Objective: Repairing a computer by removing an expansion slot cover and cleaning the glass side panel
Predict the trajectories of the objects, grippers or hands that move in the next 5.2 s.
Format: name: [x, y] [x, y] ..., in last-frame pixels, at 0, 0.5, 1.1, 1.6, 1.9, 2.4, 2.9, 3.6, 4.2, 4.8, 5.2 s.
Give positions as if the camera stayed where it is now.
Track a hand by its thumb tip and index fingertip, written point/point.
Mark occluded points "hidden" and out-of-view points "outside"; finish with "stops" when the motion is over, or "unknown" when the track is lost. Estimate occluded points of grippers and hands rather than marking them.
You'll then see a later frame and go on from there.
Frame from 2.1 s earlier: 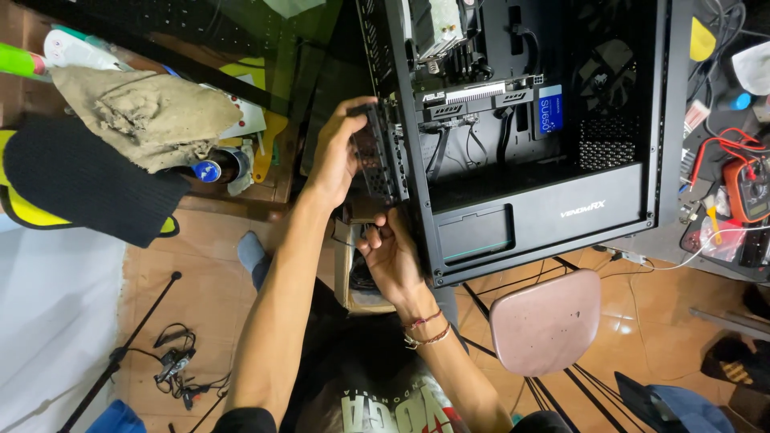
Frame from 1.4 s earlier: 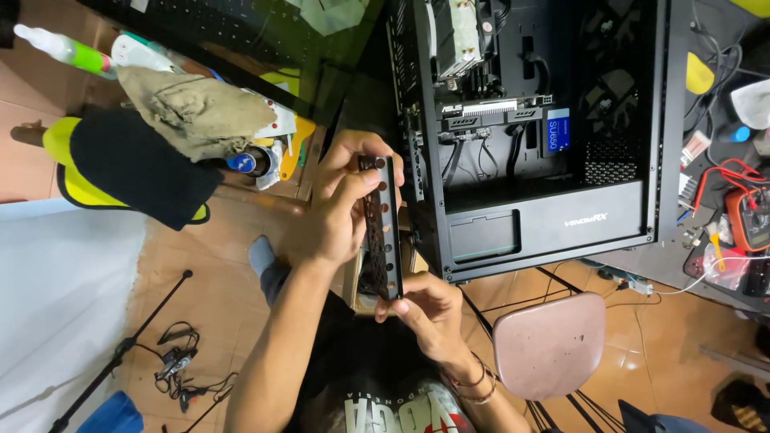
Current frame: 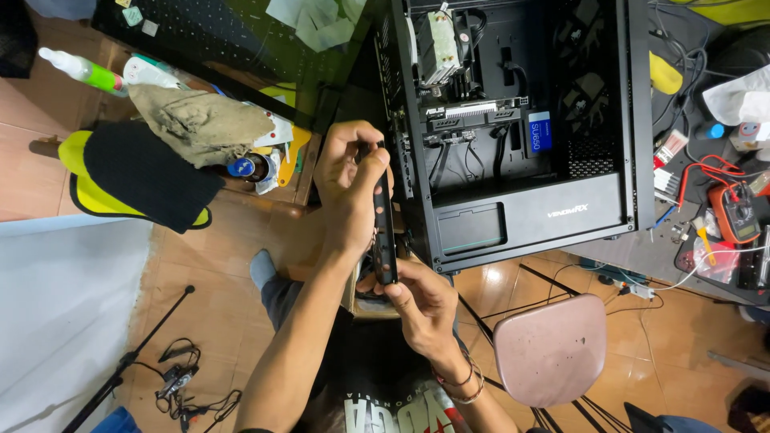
black perforated metal expansion slot cover: [381, 216] [383, 211] [390, 205] [389, 208] [390, 211] [383, 211] [381, 205] [378, 157] stops
left hand: [382, 156]/[377, 146] [383, 143]/[382, 135] [398, 137]/[399, 121] [407, 142]/[411, 125] [409, 143]/[414, 126] [384, 158]/[401, 147] [377, 142]/[389, 134] [376, 111]/[387, 103] stops
right hand: [392, 288]/[383, 267] [394, 286]/[382, 259] [404, 282]/[394, 259] [410, 273]/[401, 257] [409, 272]/[400, 260] [404, 273]/[392, 267] [404, 265]/[392, 259] [387, 201]/[378, 196] stops

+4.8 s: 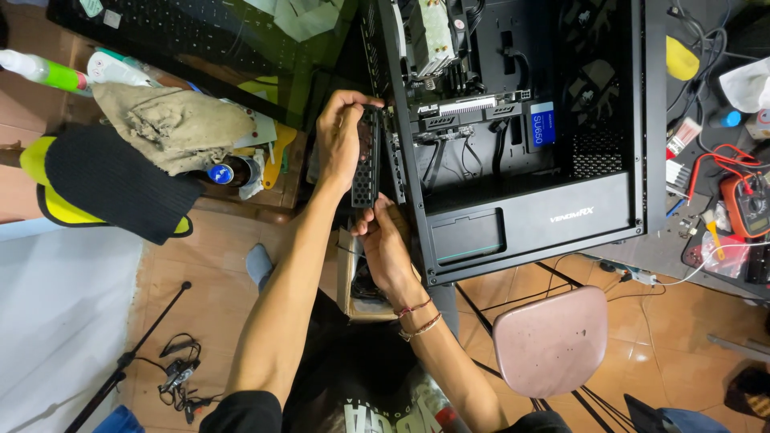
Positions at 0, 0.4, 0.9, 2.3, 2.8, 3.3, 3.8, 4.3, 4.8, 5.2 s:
black perforated metal expansion slot cover: [366, 158] [367, 159] [378, 160] [386, 157] stops
left hand: [359, 104]/[372, 102] [358, 108]/[371, 106] [369, 110]/[375, 107] [370, 111]/[374, 108] [384, 117]/[373, 106] [376, 122]/[369, 107] [374, 122]/[369, 110] [377, 115]/[370, 106] [377, 113]/[372, 106] [369, 114]/[368, 106]
right hand: [379, 203]/[369, 194] [380, 203]/[370, 194] [394, 204]/[371, 209] [395, 209]/[384, 223] [398, 210]/[381, 220] [396, 211]/[389, 223] [402, 211]/[391, 219] [398, 210]/[385, 227] [405, 207]/[394, 216] [401, 212]/[397, 216]

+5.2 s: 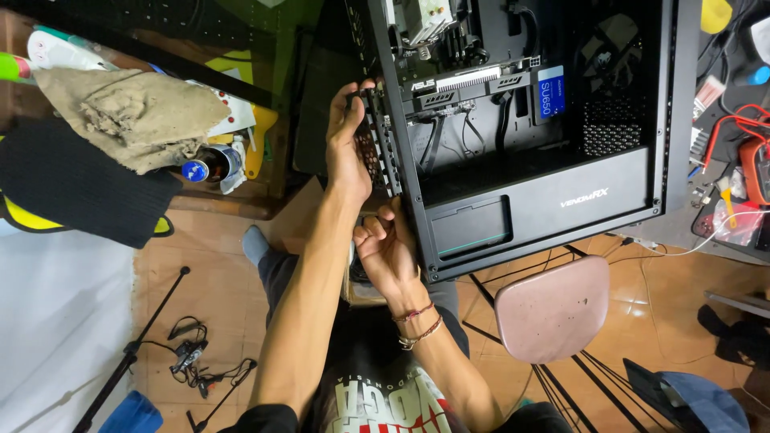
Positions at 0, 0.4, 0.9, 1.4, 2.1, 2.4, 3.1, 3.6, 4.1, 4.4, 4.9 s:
black perforated metal expansion slot cover: [377, 143] [377, 148] [366, 149] [352, 169] [318, 251] [323, 264] [490, 305] [566, 408] [741, 285] outside [761, 151]
left hand: [355, 98]/[354, 87] [370, 98]/[364, 89] [370, 98]/[365, 87] [350, 116]/[341, 107] [315, 161]/[311, 144] [321, 177]/[321, 156] [479, 221]/[467, 200] [580, 335]/[566, 309] [767, 306]/[752, 262] outside outside
right hand: [397, 204]/[393, 209] [392, 207]/[383, 216] [389, 205]/[385, 193] [369, 235]/[376, 220] [355, 343]/[365, 328] [360, 356]/[374, 344] [521, 381]/[522, 333] outside [722, 360]/[724, 332] [755, 290]/[748, 268] [681, 197]/[676, 188]

